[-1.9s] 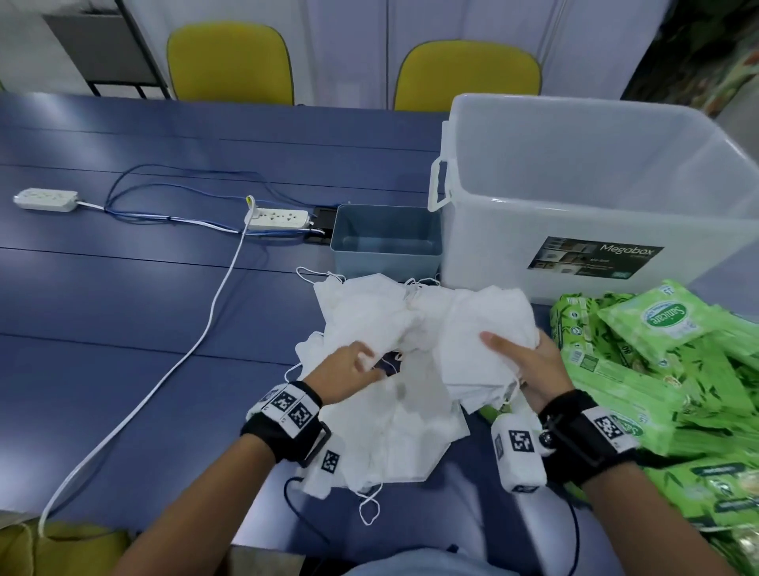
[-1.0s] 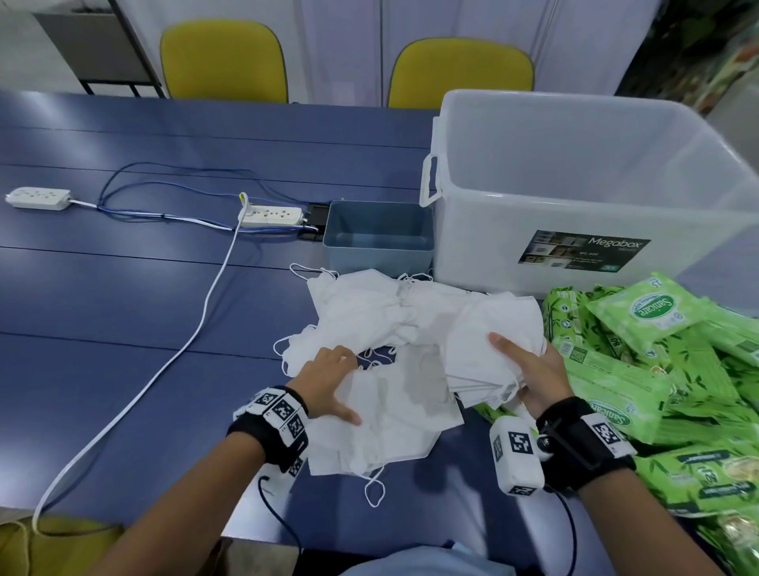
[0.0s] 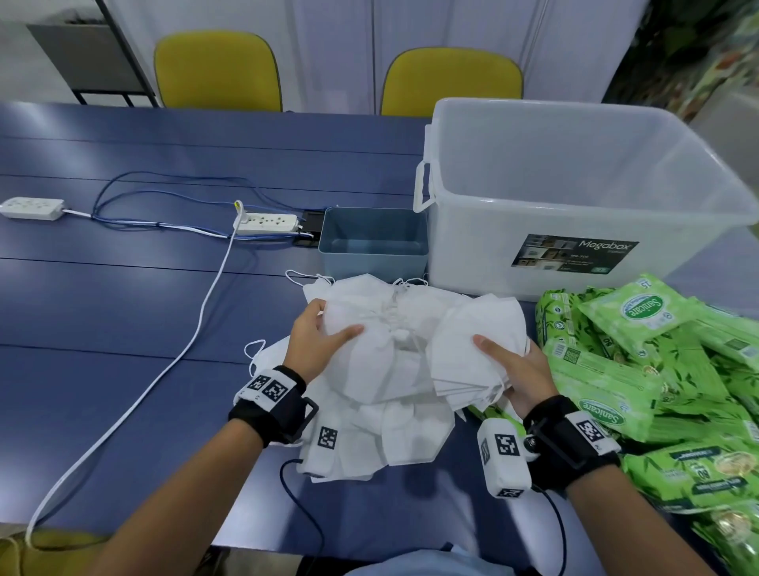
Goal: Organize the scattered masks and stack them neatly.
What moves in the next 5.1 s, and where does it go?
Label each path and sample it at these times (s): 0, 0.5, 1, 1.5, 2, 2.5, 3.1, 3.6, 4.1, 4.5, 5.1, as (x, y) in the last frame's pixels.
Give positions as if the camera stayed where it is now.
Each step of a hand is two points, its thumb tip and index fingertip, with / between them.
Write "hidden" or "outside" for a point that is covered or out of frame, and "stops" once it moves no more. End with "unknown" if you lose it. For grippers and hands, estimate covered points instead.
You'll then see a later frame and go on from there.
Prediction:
stack of white folded masks: (477, 347) (471, 342) (436, 363) (440, 357) (497, 346) (505, 346) (497, 344) (498, 342) (490, 351) (452, 358) (495, 346)
white folded mask: (368, 350) (365, 308) (429, 323) (448, 339) hidden hidden hidden hidden hidden hidden hidden
off-white folded mask: (418, 387) (418, 387) (418, 387) (418, 387) (418, 387) (430, 387) (416, 358) (411, 319) (409, 327) (449, 342) hidden
white folded mask: hidden hidden hidden hidden hidden hidden hidden (426, 440) (426, 440) (426, 440) (409, 418)
left hand: (363, 325)/(339, 316) (337, 294)/(340, 286) (404, 286)/(393, 296) (426, 299)/(420, 292) (347, 354)/(341, 343) (429, 402)/(400, 354) (414, 364)/(387, 321) (402, 318)/(390, 292) (409, 273)/(407, 253) (462, 294)/(459, 288) (390, 417)/(397, 369)
right hand: (475, 341)/(482, 326) (479, 325)/(517, 303) (450, 335)/(448, 308) (454, 336)/(459, 328) (509, 337)/(528, 306) (517, 336)/(536, 307) (511, 335)/(529, 308) (512, 332)/(530, 306) (499, 340)/(490, 333) (449, 331)/(451, 329) (493, 338)/(506, 326)

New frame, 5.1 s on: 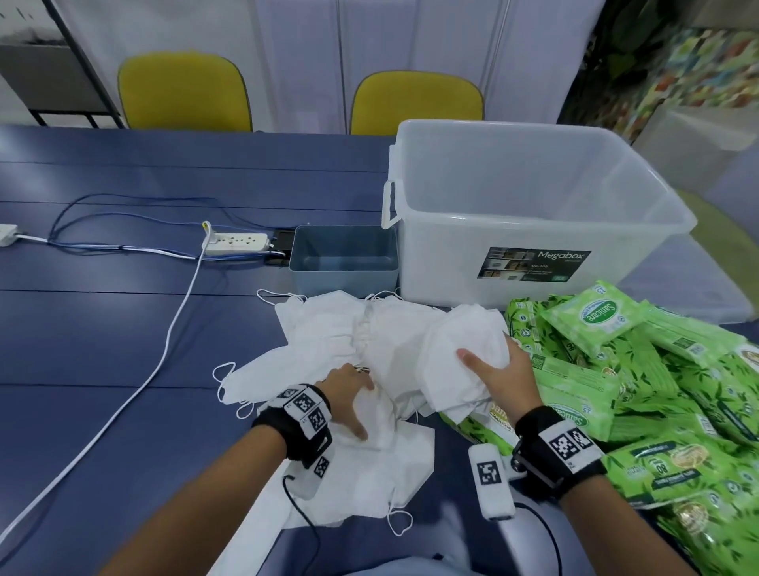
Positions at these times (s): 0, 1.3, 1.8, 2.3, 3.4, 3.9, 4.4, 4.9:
stack of white folded masks: (463, 356) (473, 352) (474, 348) (462, 353) (434, 347) (435, 353) (439, 365) (426, 374)
white folded mask: (385, 433) (403, 437) (384, 351) (386, 336) (351, 298) (378, 294) (388, 304) (415, 346)
left hand: (365, 434)/(371, 385) (403, 431)/(413, 408) (377, 323)/(369, 307) (366, 312)/(369, 295) (325, 280)/(328, 262) (384, 291)/(389, 283) (369, 300)/(361, 289) (404, 342)/(405, 336)
right hand: (460, 349)/(472, 337) (472, 341)/(484, 328) (483, 335)/(490, 323) (463, 345)/(463, 332) (441, 341)/(447, 326) (443, 336)/(442, 333) (440, 349)/(443, 332) (417, 353)/(417, 349)

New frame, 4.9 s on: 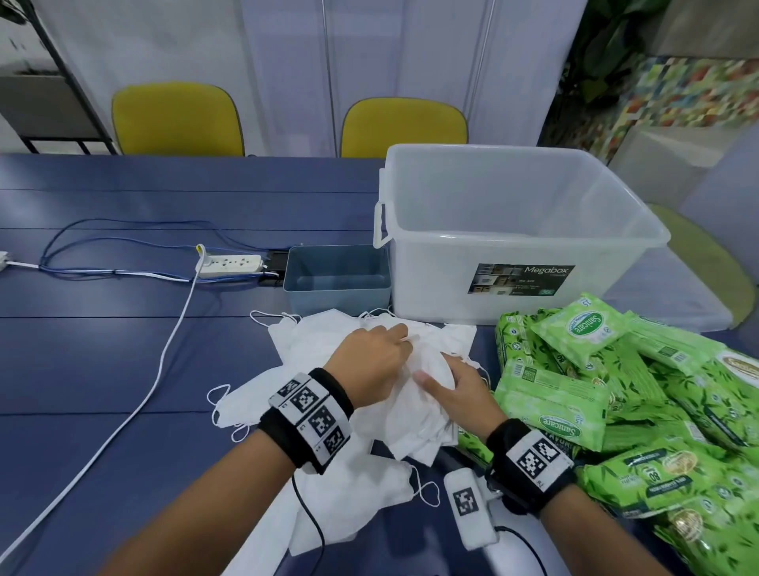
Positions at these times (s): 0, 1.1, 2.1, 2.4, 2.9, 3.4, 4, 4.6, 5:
stack of white folded masks: (421, 390) (414, 381) (421, 377) (416, 379) (455, 371) (457, 366) (432, 365) (448, 353) (456, 349)
white folded mask: hidden hidden hidden hidden (340, 442) (344, 362) (397, 352) (407, 340) (397, 324)
left hand: (398, 359)/(400, 353) (400, 360)/(378, 361) (396, 362)/(414, 318) (392, 350)/(379, 313) (354, 448)/(346, 401) (352, 347)/(344, 337) (392, 314)/(395, 311) (380, 329)/(365, 326) (377, 326)/(352, 287)
right hand: (412, 369)/(412, 365) (418, 371)/(426, 356) (444, 356)/(431, 343) (420, 375)/(431, 349) (459, 368)/(469, 351) (464, 365)/(475, 345) (428, 360)/(437, 328) (455, 346)/(465, 325) (455, 343)/(467, 325)

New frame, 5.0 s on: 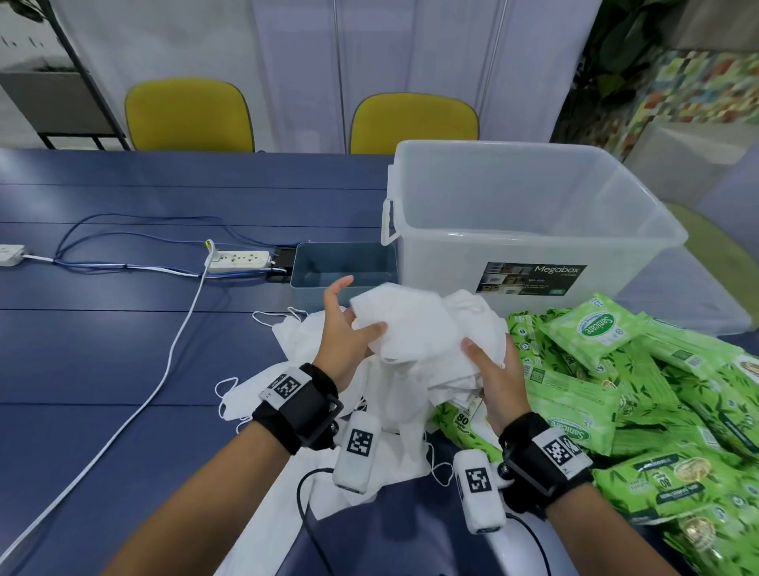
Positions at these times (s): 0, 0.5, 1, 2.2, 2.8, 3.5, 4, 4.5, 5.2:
stack of white folded masks: (463, 348) (463, 345) (456, 341) (491, 349) (487, 349) (475, 348) (435, 338) (451, 329) (447, 328)
white folded mask: (403, 322) (418, 342) (424, 299) hidden hidden hidden hidden hidden hidden
white folded mask: (306, 335) (306, 335) (306, 335) (306, 335) (311, 312) (322, 302) (351, 277) (405, 310) (441, 294)
left hand: (383, 324)/(359, 284) (407, 354)/(391, 329) (417, 325)/(421, 311) (390, 390)/(375, 359) (322, 354)/(297, 327) (310, 306)/(307, 310) (352, 299)/(361, 282) (392, 320)/(378, 303) (405, 323)/(412, 318)
right hand: (462, 342)/(474, 324) (467, 338)/(478, 319) (464, 337)/(477, 325) (488, 356)/(513, 335) (485, 353)/(507, 334) (470, 352)/(490, 330) (432, 342)/(455, 322) (445, 334)/(472, 311) (453, 336)/(474, 311)

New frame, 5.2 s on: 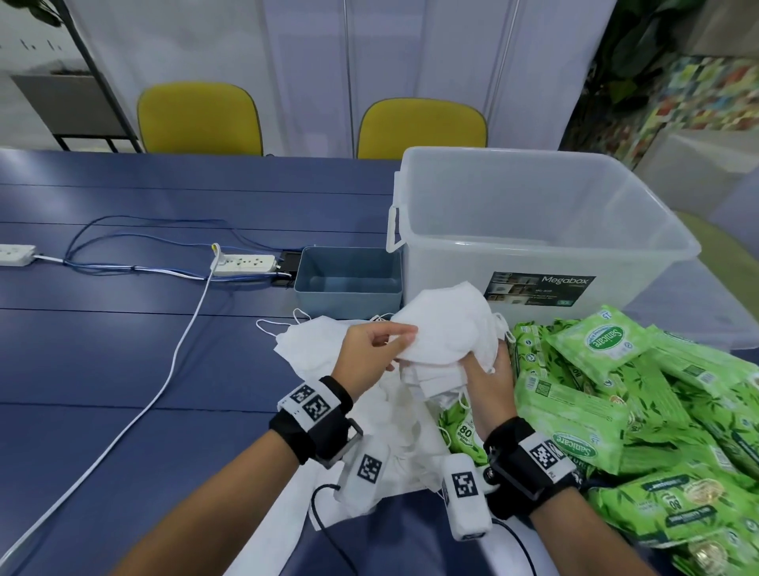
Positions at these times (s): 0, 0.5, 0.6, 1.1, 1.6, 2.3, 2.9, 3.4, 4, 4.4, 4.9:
stack of white folded masks: (451, 338) (463, 333) (466, 340) (487, 340) (484, 339) (468, 341) (465, 340) (470, 346) (489, 324) (455, 340) (472, 344)
white folded mask: (441, 324) (463, 322) hidden hidden hidden hidden hidden hidden hidden hidden hidden
white folded mask: hidden hidden hidden (370, 349) (375, 344) (353, 295) (360, 268) (381, 282) (414, 300) (444, 325) hidden
left hand: (408, 333)/(416, 329) (451, 351)/(438, 318) (447, 359)/(447, 330) (378, 371)/(347, 346) (377, 357)/(345, 332) (327, 292)/(326, 296) (333, 272)/(341, 281) (352, 272)/(350, 278) (389, 277)/(385, 280) (417, 306)/(405, 315) (361, 276)/(368, 292)
right hand: (457, 347)/(479, 322) (453, 336)/(472, 322) (452, 352)/(476, 330) (481, 346)/(502, 328) (481, 343)/(502, 324) (463, 346)/(483, 326) (456, 349)/(476, 322) (463, 349)/(484, 325) (478, 332)/(498, 309) (486, 308)/(456, 313) (468, 348)/(475, 333)

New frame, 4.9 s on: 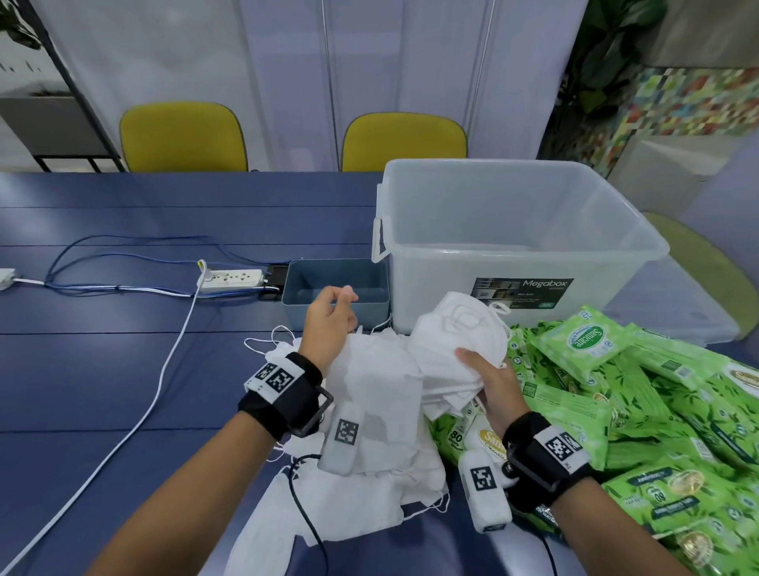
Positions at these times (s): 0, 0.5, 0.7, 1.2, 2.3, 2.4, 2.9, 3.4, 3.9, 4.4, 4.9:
stack of white folded masks: (458, 349) (416, 390) (404, 410) (403, 409) (438, 381) (438, 383) (430, 377) (435, 363) (430, 372) (435, 362) (450, 369)
white folded mask: hidden hidden hidden hidden (317, 382) (317, 381) (370, 334) (419, 348) (421, 357) (430, 349) (447, 357)
left hand: (346, 287)/(354, 302) (356, 297)/(358, 309) (379, 306)/(377, 314) (372, 300)/(373, 308) (297, 407)/(280, 397) (296, 396)/(289, 393) (353, 340)/(359, 337) (417, 383)/(394, 384) (426, 321)/(430, 331) (427, 345)/(383, 302) (449, 370)/(418, 330)
right hand: (454, 353)/(461, 338) (420, 394)/(419, 372) (406, 388)/(396, 380) (395, 411)/(400, 386) (448, 391)/(447, 378) (447, 390)/(447, 377) (434, 379)/(433, 364) (435, 366)/(436, 349) (438, 373)/(438, 354) (449, 365)/(433, 355) (443, 387)/(435, 374)

